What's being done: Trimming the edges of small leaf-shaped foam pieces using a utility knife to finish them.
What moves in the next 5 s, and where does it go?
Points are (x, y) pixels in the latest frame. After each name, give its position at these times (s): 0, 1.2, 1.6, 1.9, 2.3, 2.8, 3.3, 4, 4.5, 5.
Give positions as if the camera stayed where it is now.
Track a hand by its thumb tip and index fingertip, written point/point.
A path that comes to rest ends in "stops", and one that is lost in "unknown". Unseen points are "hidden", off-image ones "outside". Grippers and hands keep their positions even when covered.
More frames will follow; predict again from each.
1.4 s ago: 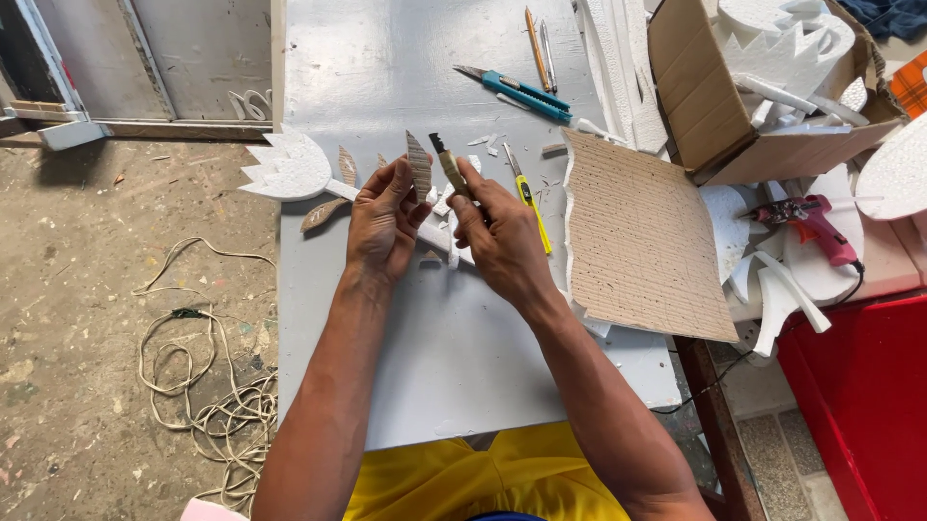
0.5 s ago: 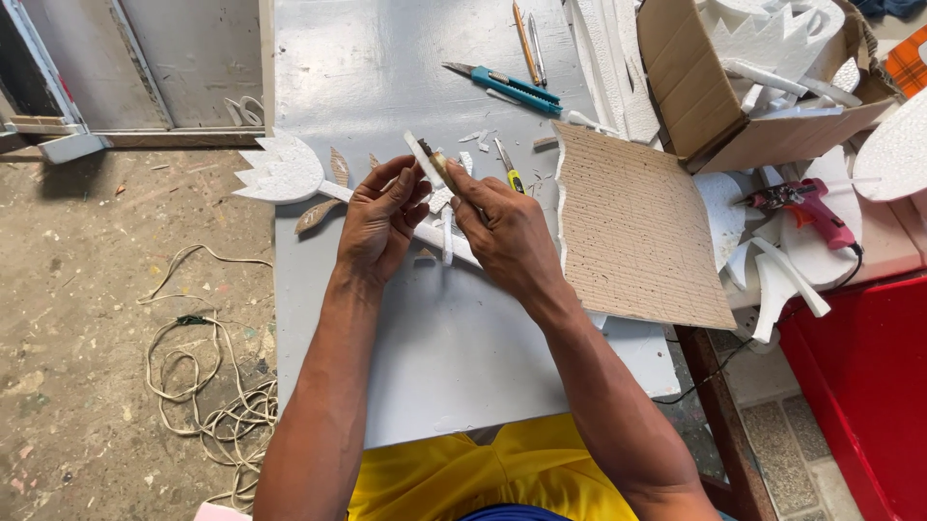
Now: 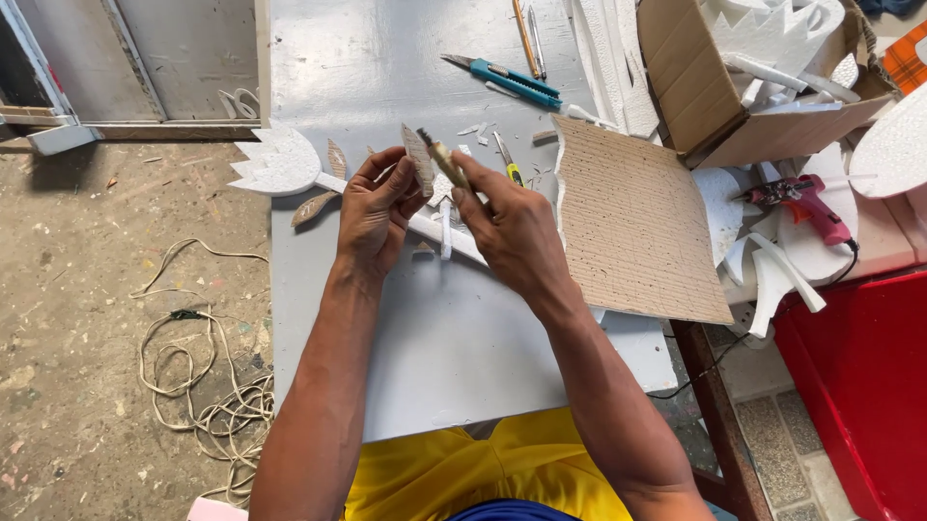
small brown-faced foam leaf: (419, 159) (423, 160) (422, 158) (419, 157) (421, 156) (422, 154) (419, 152) (398, 139) (403, 139) (406, 139)
utility knife with tan taped handle: (450, 166) (446, 170) (446, 168) (442, 168) (441, 168) (446, 181) (445, 196) (429, 173) stops
left hand: (405, 162)/(406, 150) (407, 164)/(411, 137) (408, 162)/(410, 136) (410, 160)/(410, 135) (411, 160)/(410, 135) (415, 163)/(414, 135) (413, 162)/(411, 132) (401, 158)/(398, 124) stops
right hand: (461, 191)/(456, 152) (463, 194)/(450, 156) (462, 196)/(449, 158) (459, 197)/(449, 159) (458, 200)/(448, 160) (462, 213)/(454, 175) (458, 231)/(454, 195) (453, 214)/(446, 173) (448, 220)/(440, 179) (449, 216)/(452, 175)

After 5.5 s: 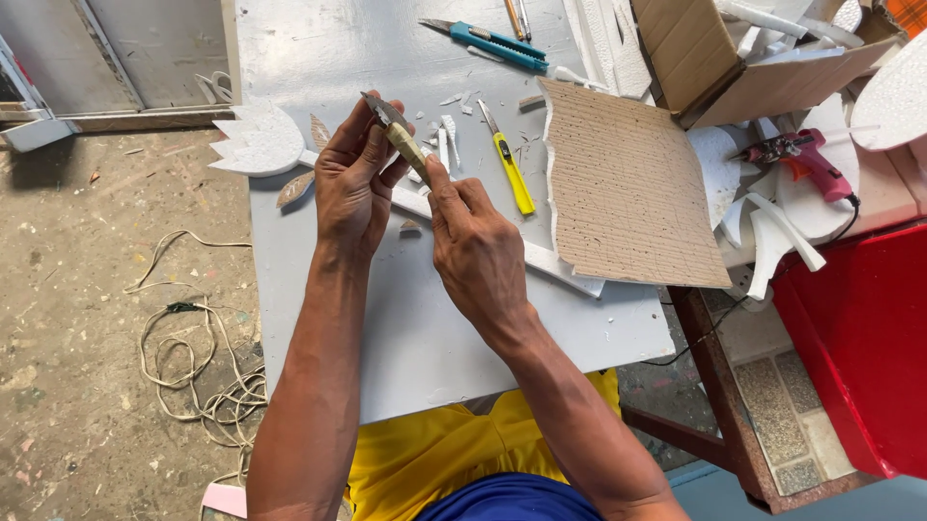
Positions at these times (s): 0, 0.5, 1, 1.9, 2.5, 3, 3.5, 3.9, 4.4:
small brown-faced foam leaf: (382, 110) (384, 114) (380, 116) (416, 136) (350, 114) (363, 117) (419, 122) (378, 121) (328, 111)
utility knife with tan taped handle: (408, 149) (417, 165) (437, 185) (434, 78) (401, 136) (419, 112) (431, 103) (433, 116) (388, 143)
left hand: (382, 133)/(375, 95) (384, 133)/(375, 95) (375, 129)/(363, 93) (410, 133)/(409, 115) (344, 119)/(340, 95) (356, 123)/(352, 99) (415, 136)/(412, 113) (371, 129)/(368, 101) (330, 120)/(312, 89)
right hand: (436, 200)/(432, 153) (432, 218)/(439, 171) (445, 242)/(458, 190) (434, 124)/(437, 115) (423, 158)/(416, 153) (435, 146)/(433, 157) (428, 144)/(430, 135) (438, 159)/(436, 164) (411, 171)/(404, 138)

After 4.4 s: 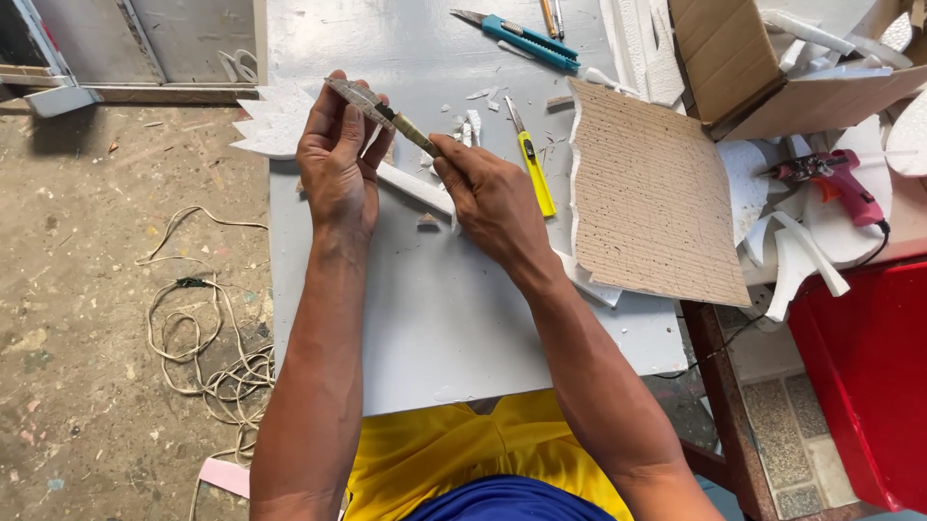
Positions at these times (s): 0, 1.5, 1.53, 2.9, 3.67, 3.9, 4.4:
small brown-faced foam leaf: (355, 98) (360, 99) (367, 101) (433, 121) (355, 97) (350, 97) (378, 106)
utility knife with tan taped handle: (414, 136) (428, 131) (430, 131) (469, 99) (421, 143) (420, 144) (450, 110)
left hand: (356, 108)/(340, 76) (360, 109)/(340, 74) (365, 110)/(346, 74) (432, 126)/(420, 91) (356, 107)/(335, 79) (352, 107)/(332, 80) (370, 111)/(358, 79)
right hand: (435, 166)/(430, 132) (443, 157)/(439, 128) (442, 157)/(441, 131) (461, 148)/(464, 139) (440, 159)/(440, 145) (440, 160)/(439, 150) (459, 137)/(454, 147)

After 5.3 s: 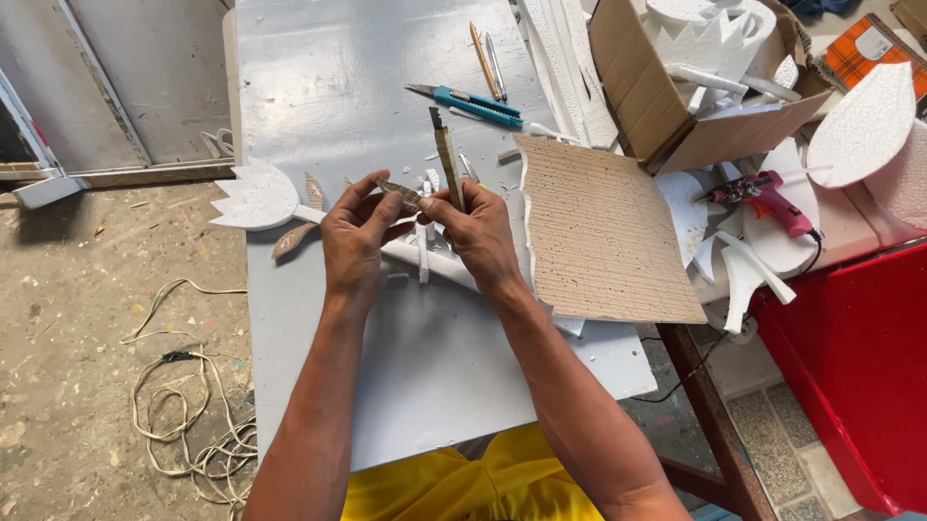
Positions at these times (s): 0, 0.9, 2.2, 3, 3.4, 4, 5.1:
small brown-faced foam leaf: (400, 192) (350, 186) (349, 169) (351, 170) (343, 171) (340, 168) (353, 169)
utility knife with tan taped handle: (448, 159) (401, 187) (379, 210) (379, 212) (376, 209) (362, 216) (381, 200)
left hand: (399, 193)/(389, 173) (360, 196)/(345, 172) (344, 184)/(338, 171) (347, 185)/(340, 174) (339, 185)/(331, 175) (336, 184)/(327, 174) (348, 184)/(342, 173)
right hand: (420, 201)/(426, 203) (408, 208)/(413, 177) (392, 232)/(381, 199) (391, 235)/(381, 202) (384, 228)/(373, 195) (374, 242)/(367, 210) (393, 224)/(389, 197)

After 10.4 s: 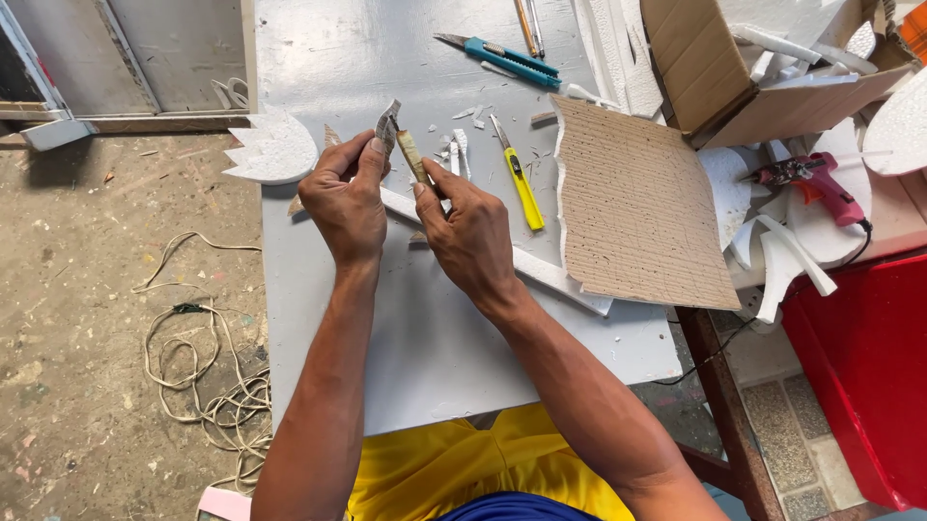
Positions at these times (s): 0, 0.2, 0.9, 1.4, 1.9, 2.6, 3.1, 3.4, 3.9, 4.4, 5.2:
small brown-faced foam leaf: (387, 123) (386, 125) (392, 127) (402, 153) (408, 144) (410, 150) (356, 144) (358, 146) (357, 146) (361, 147) (350, 147)
utility knife with tan taped handle: (413, 158) (412, 159) (412, 162) (454, 128) (433, 146) (443, 142) (398, 180) stops
left hand: (378, 140)/(371, 130) (377, 141)/(370, 131) (381, 142)/(376, 133) (386, 149)/(394, 142) (417, 144)/(409, 133) (403, 145)/(402, 142) (352, 142)/(348, 146) (357, 143)/(350, 147) (358, 143)/(350, 145) (359, 145)/(353, 148) (353, 141)/(346, 145)
right hand: (421, 183)/(423, 155) (419, 184)/(421, 158) (419, 188)/(422, 162) (458, 162)/(460, 142) (415, 178)/(426, 172) (425, 178)/(440, 164) (407, 201)/(405, 176) (412, 206)/(404, 180) (410, 205)/(401, 179) (413, 207)/(403, 180) (404, 214)/(395, 178)

